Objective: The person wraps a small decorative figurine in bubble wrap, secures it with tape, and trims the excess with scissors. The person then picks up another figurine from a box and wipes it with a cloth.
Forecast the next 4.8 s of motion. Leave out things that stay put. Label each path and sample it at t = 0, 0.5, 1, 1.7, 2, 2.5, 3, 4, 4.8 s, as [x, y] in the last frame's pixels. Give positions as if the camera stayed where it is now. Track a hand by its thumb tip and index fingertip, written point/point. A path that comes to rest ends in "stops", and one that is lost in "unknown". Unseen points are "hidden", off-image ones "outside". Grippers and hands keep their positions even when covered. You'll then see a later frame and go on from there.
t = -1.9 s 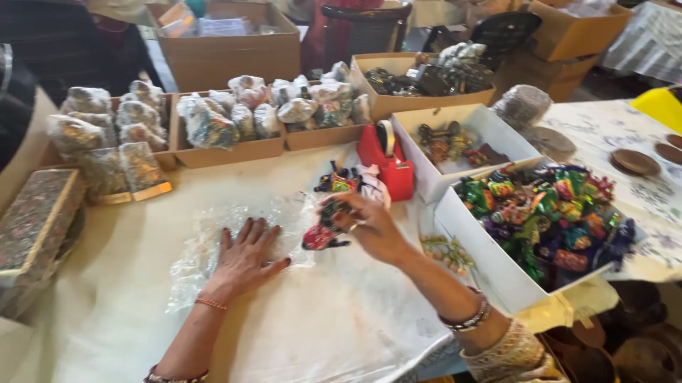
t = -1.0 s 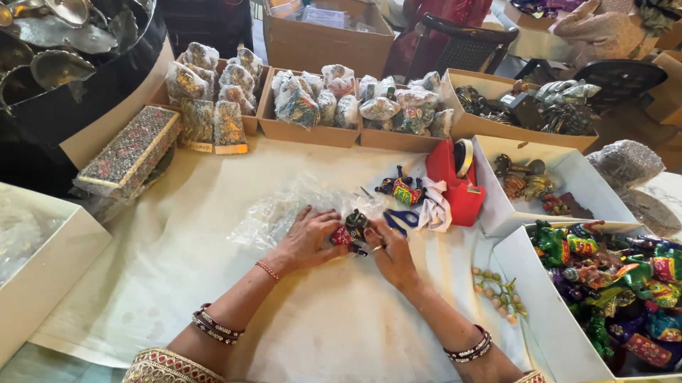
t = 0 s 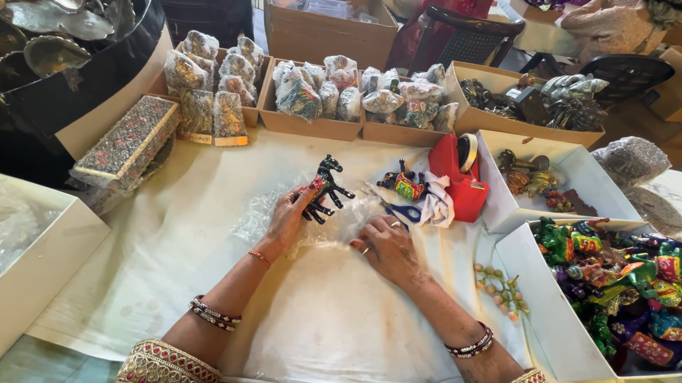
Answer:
black horse figurine with red saddle: [320, 189] [318, 190] [306, 180] [305, 179] [343, 205] [382, 199] [403, 192] [373, 210] [364, 223]
clear bubble wrap sheet: [304, 220] [305, 221] [311, 224] [311, 227] [292, 216] [292, 217] [315, 214] [335, 253] [337, 266]
left hand: [311, 188]/[322, 190] [312, 189]/[319, 192] [302, 183]/[302, 188] [303, 183]/[297, 195] [338, 214]/[334, 204] [355, 235]/[342, 197] [327, 266]/[349, 267] [360, 278]/[377, 262] [354, 245]/[353, 201]
right hand: [352, 246]/[358, 236] [352, 243]/[351, 216] [365, 227]/[373, 217] [373, 222]/[389, 229] [368, 224]/[384, 196] [384, 212]/[386, 209] [406, 207]/[408, 200] [380, 223]/[387, 214] [374, 231]/[386, 220]

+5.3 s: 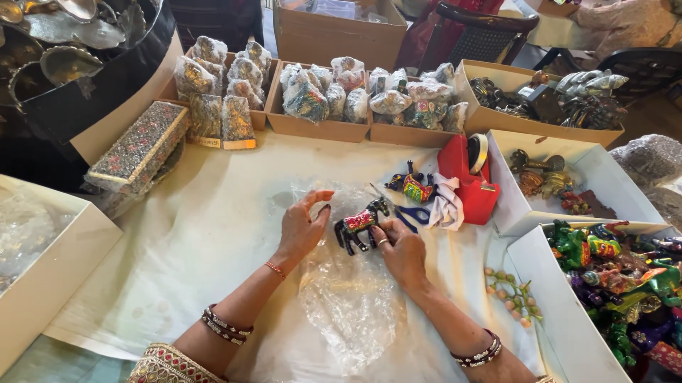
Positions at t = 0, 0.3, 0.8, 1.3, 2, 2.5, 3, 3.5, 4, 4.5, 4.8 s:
black horse figurine with red saddle: [360, 223] [377, 217] [344, 243] [341, 247] [341, 248] [354, 240] [344, 250] [342, 242] [340, 247] [340, 247] [337, 237]
clear bubble wrap sheet: [346, 271] [350, 273] [349, 277] [350, 279] [351, 282] [354, 291] [352, 285] [351, 283] [347, 274] [347, 273] [345, 253]
left hand: [328, 207]/[331, 193] [326, 221]/[321, 197] [314, 213]/[308, 182] [325, 199]/[298, 180] [346, 235]/[352, 223] [357, 293]/[363, 283] [347, 230]/[347, 215] [348, 253]/[347, 223] [361, 349]/[363, 326] [363, 349]/[367, 339] [376, 285]/[377, 277]
right hand: [373, 229]/[376, 232] [389, 222]/[396, 226] [360, 244]/[369, 249] [350, 259]/[347, 234] [347, 261]/[373, 229] [376, 228]/[376, 226] [368, 234]/[369, 231] [362, 245]/[359, 236] [362, 247]/[359, 240] [361, 242]/[361, 241] [367, 235]/[362, 238]

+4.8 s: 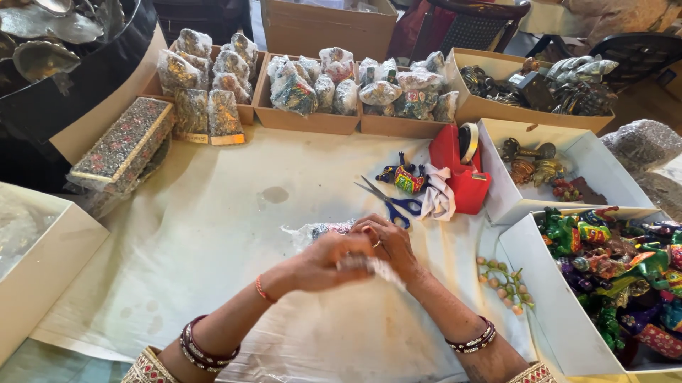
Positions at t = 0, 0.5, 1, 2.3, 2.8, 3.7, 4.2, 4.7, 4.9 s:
black horse figurine with red saddle: [330, 231] [334, 240] [326, 247] [350, 243] [346, 247] [351, 247] [348, 227] [342, 225] [342, 225]
clear bubble wrap sheet: [339, 247] [333, 230] [331, 234] [350, 240] [346, 247] [351, 247] [348, 227] [342, 223] [342, 223]
left hand: [370, 278]/[371, 270] [319, 197]/[316, 198] [325, 203]/[320, 197] [350, 239]/[344, 215] [355, 249]/[349, 226] [362, 254]/[346, 234] [353, 240]/[340, 195] [342, 222]/[342, 222] [341, 215]/[337, 223]
right hand: [361, 228]/[356, 231] [377, 222]/[358, 218] [347, 249]/[342, 239] [375, 211]/[370, 211] [364, 223]/[366, 205] [372, 214]/[372, 205] [365, 221]/[373, 198] [365, 225]/[368, 217] [368, 223]/[370, 220]

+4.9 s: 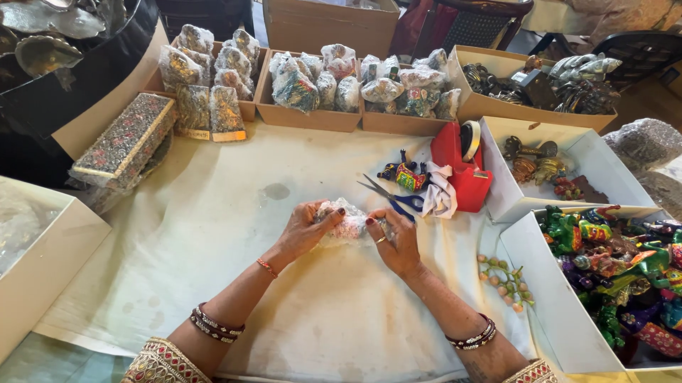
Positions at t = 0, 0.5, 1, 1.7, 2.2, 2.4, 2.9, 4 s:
clear bubble wrap sheet: [343, 222] [344, 229] [335, 232] [368, 200] [363, 210] [358, 218] [357, 222] [359, 230]
left hand: [342, 214]/[339, 223] [340, 217]/[342, 203] [338, 219]/[343, 211] [321, 196]/[321, 194] [351, 220]/[350, 188] [344, 213]/[348, 185] [347, 216]/[353, 206] [350, 228]/[347, 210]
right hand: [369, 223]/[371, 220] [373, 222]/[374, 227] [343, 250]/[347, 225] [381, 204]/[390, 195] [370, 212]/[377, 204] [363, 221]/[374, 206] [360, 228]/[373, 211] [362, 239]/[359, 208]

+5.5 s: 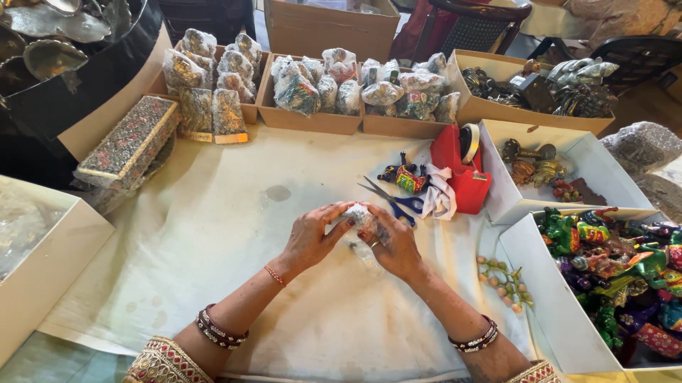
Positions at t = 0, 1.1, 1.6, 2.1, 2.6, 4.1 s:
clear bubble wrap sheet: [360, 226] [355, 224] [339, 209] [349, 214] [357, 221] [355, 219]
left hand: [351, 225]/[353, 203] [345, 218]/[347, 209] [323, 197]/[330, 204] [333, 205]/[342, 212] [344, 216]/[343, 219] [362, 234]/[352, 210]
right hand: [361, 234]/[366, 204] [355, 237]/[364, 198] [364, 225]/[368, 211] [355, 232]/[367, 207] [354, 246]/[369, 206] [370, 225]/[375, 203]

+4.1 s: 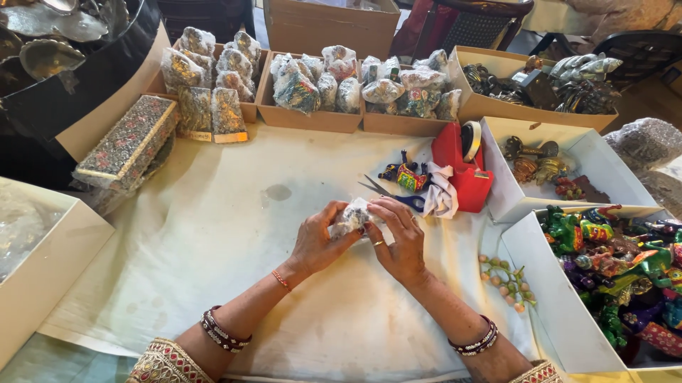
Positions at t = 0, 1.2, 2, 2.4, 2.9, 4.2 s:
left hand: [361, 232]/[351, 209] [358, 229]/[350, 203] stops
right hand: [369, 224]/[374, 201] [366, 222]/[366, 202] [365, 225]/[365, 204] [385, 211]/[391, 195] [361, 217]/[363, 202] [371, 222]/[360, 209]

